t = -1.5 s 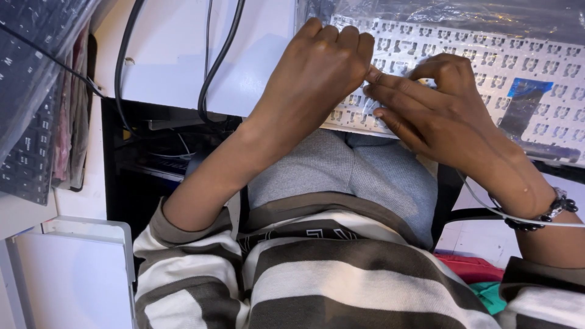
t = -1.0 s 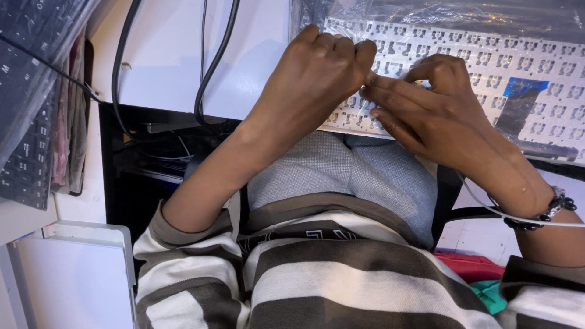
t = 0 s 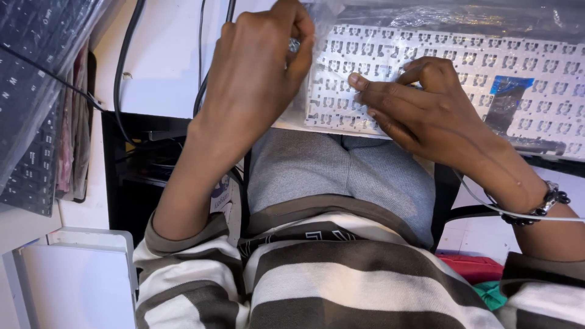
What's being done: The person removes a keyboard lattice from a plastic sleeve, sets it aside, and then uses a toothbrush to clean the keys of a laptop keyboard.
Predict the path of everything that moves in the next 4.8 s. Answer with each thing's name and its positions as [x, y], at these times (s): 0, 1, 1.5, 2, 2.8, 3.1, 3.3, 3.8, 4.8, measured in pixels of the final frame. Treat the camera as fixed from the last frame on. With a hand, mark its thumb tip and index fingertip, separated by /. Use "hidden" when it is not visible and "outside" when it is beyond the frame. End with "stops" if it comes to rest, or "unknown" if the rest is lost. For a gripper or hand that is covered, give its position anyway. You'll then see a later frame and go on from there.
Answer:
black laptop keyboard with silver back: [450, 89] [450, 89] [450, 89] [453, 110] [459, 113] [462, 120] [463, 121] [458, 123] [469, 143]
clear plastic sleeve: [441, 75] [450, 81] [444, 81] [439, 84] [453, 87] [449, 94] [450, 98] [446, 104] [455, 129]
left hand: [303, 39]/[303, 34] [271, 38]/[270, 45] [299, 41]/[287, 28] [312, 20]/outside [306, 23]/[314, 25] [315, 102]/[319, 102] [322, 101]/[317, 104] [332, 92]/[310, 95] [366, 138]/[417, 119]
right hand: [372, 114]/[353, 86] [357, 128]/[349, 116] [329, 211]/[321, 201] [372, 160]/[362, 175] [376, 157]/[369, 178] [368, 158]/[359, 160] [371, 158]/[361, 152] [366, 160]/[359, 166] [360, 171]/[352, 161]

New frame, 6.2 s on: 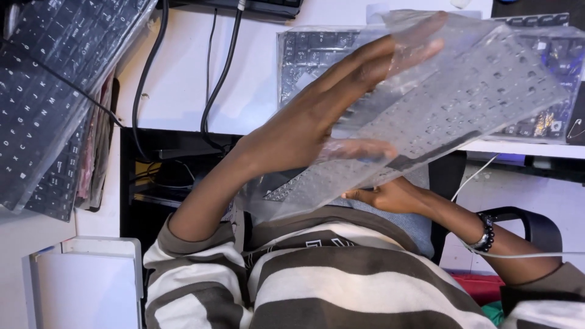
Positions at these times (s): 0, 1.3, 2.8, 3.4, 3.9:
black laptop keyboard with silver back: [430, 119] [421, 98] [159, 45] [418, 77] [445, 98]
clear plastic sleeve: [416, 114] [430, 110] [437, 91] [441, 94] [437, 80]
left hand: [396, 155]/[409, 61] [307, 94]/[308, 91] [66, 35]/[68, 28] [397, 135]/[397, 118] [398, 166]/[415, 129]
right hand: [344, 193]/[341, 186] [362, 171]/[348, 178] [385, 153]/[357, 158] [387, 149]/[360, 172] [380, 165]/[362, 179]

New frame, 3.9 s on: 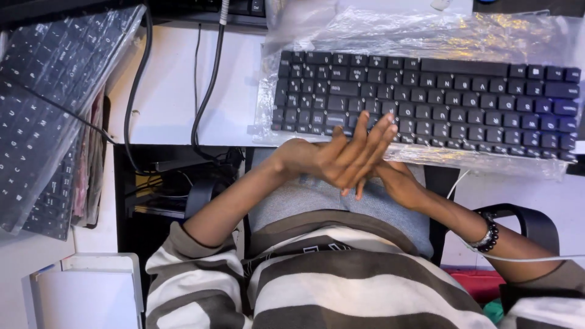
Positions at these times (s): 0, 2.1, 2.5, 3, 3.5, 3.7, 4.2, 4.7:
black laptop keyboard with silver back: [425, 102] [419, 80] stops
pink toothbrush: hidden hidden [418, 86] [414, 83] [399, 90] [388, 97] [395, 89] [362, 124]
left hand: [382, 172]/[396, 135] [375, 169]/[380, 144] [381, 166]/[391, 142] [377, 146]/[383, 137] [373, 146]/[383, 138] [373, 147]/[384, 138] [371, 146]/[384, 139] [366, 152]/[379, 145]
right hand: [368, 170]/[351, 185] [512, 85]/[504, 71] [429, 114]/[425, 76] [420, 123]/[414, 93] [418, 120]/[410, 87] [411, 127]/[404, 94] [405, 125]/[396, 98] [387, 141]/[376, 120]

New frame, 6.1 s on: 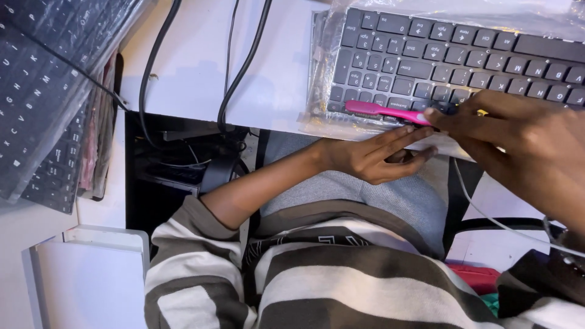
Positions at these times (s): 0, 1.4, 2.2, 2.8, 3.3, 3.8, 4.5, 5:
pink toothbrush: [407, 115] [399, 114] [414, 84] [412, 110] [398, 87] [420, 74] [398, 105] [372, 141]
left hand: [418, 152]/[431, 147] [413, 154]/[428, 148] [418, 153]/[435, 146] [418, 147]/[432, 145] [414, 159]/[432, 145] [416, 156]/[433, 145] [408, 164]/[422, 146] [401, 183]/[436, 157]
right hand: [452, 132]/[428, 116] [449, 136]/[426, 120] [459, 111]/[448, 87] [458, 133]/[444, 107] [435, 118]/[424, 94] [446, 113]/[445, 96] [418, 169]/[398, 131] [367, 196]/[385, 175]

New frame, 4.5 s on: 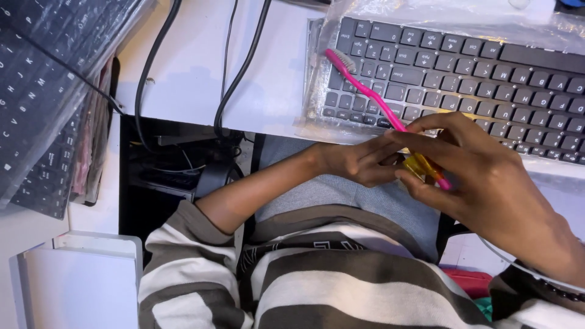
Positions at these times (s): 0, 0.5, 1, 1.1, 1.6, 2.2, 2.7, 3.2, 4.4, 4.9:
pink toothbrush: [388, 114] [364, 148] [341, 160] [338, 170] [351, 115] [353, 145] [349, 152] [357, 120] [351, 137] [353, 125]
left hand: [399, 170]/[412, 153] [393, 188]/[425, 163] [400, 157]/[419, 152] [400, 156]/[417, 150] [398, 156]/[427, 147] [398, 150]/[414, 142] [398, 164]/[427, 146] [399, 178]/[427, 157] [401, 160]/[428, 146] [397, 164]/[418, 144]
right hand: [408, 175]/[389, 138] [360, 201]/[377, 181] [342, 190]/[347, 200] [339, 195]/[345, 207] [339, 161]/[348, 158] [334, 202]/[351, 184] [333, 198]/[348, 179] [344, 164]/[356, 167] [337, 185]/[350, 182] [344, 170]/[355, 171]

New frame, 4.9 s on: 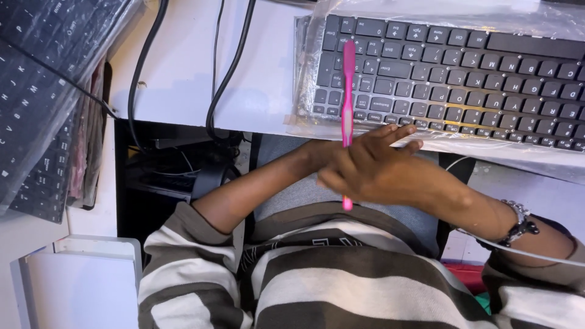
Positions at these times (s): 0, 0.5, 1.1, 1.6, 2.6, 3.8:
pink toothbrush: [347, 119] [355, 113] [351, 171] [365, 142] [380, 150] outside
left hand: [393, 156]/[414, 135] [389, 152]/[419, 139] [395, 146]/[417, 143] [387, 143]/[420, 137] [398, 145]/[420, 138] [406, 158]/[426, 142]
right hand: [340, 164]/[352, 165] [326, 178]/[349, 173] [316, 223]/[341, 215] [328, 189]/[350, 187] [341, 203]/[368, 196] outside/[568, 43]

